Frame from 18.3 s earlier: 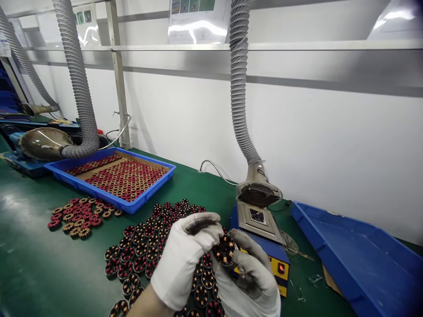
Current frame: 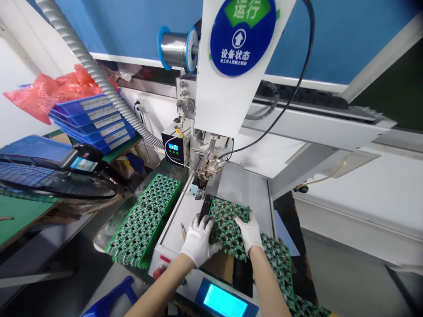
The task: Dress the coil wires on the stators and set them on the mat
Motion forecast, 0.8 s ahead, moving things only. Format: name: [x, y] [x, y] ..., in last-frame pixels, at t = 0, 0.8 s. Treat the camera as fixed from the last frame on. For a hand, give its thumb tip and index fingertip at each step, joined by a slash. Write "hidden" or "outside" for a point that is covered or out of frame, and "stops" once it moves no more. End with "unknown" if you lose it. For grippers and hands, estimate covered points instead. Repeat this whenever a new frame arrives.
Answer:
right hand: [236, 214]/[245, 205] [249, 214]/[252, 211]

